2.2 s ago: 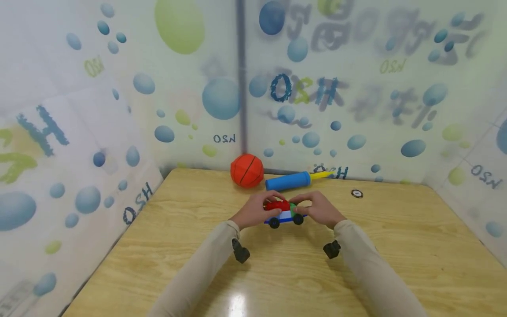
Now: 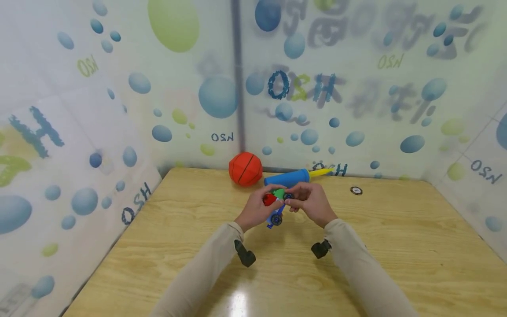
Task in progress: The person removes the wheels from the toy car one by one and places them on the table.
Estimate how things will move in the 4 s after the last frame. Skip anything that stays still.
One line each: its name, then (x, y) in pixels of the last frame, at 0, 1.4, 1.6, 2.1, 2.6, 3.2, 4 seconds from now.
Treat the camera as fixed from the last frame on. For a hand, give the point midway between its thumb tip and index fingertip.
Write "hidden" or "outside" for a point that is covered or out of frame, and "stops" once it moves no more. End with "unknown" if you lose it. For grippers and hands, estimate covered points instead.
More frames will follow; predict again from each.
black toy wheel: (288, 197) (311, 201) (310, 199) (309, 198) hidden hidden (310, 198)
right hand: (281, 197) (306, 201) (305, 199) (305, 194) (297, 196) (278, 211) (270, 215)

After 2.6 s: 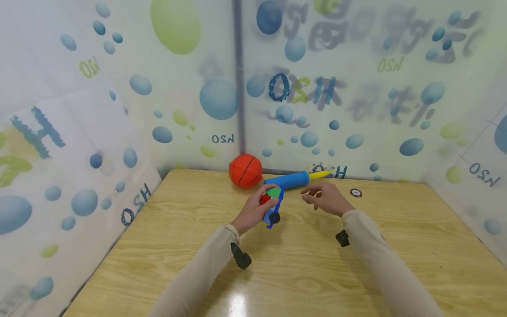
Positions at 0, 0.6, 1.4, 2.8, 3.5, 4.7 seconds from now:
black toy wheel: (274, 217) (278, 215) (278, 214) (308, 208) (320, 202) hidden
right hand: (298, 197) (278, 213) (270, 216) (301, 209) (313, 204) (308, 196)

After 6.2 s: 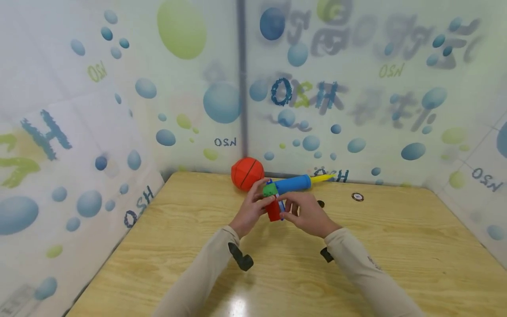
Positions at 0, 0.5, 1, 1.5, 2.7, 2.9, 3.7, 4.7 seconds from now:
toy car with red, green and blue body: (273, 202) (271, 200) (270, 198) (272, 203) (277, 219) (277, 219) (274, 216) (273, 212)
black toy wheel: hidden hidden hidden (279, 218) (290, 216) (290, 215) (289, 210) (298, 206)
black toy wheel: hidden hidden hidden (260, 207) (271, 235) (271, 234) (272, 230) (271, 224)
left hand: (267, 186) (265, 184) (264, 184) (262, 191) (279, 206) (279, 207) (281, 207) (275, 201)
right hand: (273, 209) (270, 211) (264, 212) (270, 206) (281, 197) (287, 195) (281, 209) (290, 207)

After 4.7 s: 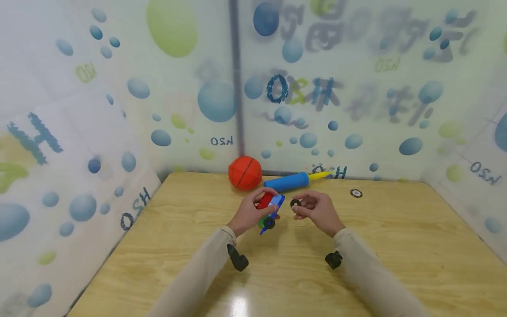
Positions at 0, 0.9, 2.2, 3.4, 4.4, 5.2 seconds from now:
toy car with red, green and blue body: (270, 211) (272, 211) (273, 208) (268, 200) (267, 203) (265, 215)
black toy wheel: (295, 204) (328, 203) stops
black toy wheel: (269, 223) (271, 222) (272, 220) (272, 211) (282, 218) (334, 203)
left hand: (273, 200) (274, 198) (275, 197) (267, 187) (271, 195) (272, 207)
right hand: (287, 206) (322, 206) (323, 203) (266, 213) (274, 220) (321, 204)

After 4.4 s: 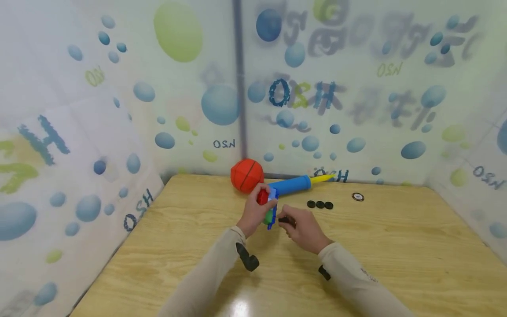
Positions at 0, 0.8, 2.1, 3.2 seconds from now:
toy car with red, green and blue body: (269, 205) (267, 217) (273, 221) (277, 223)
black toy wheel: (284, 220) (336, 206) (338, 206) hidden
left hand: (273, 198) (274, 210) (280, 215) (286, 211)
right hand: (275, 222) (323, 207) (333, 207) (280, 214)

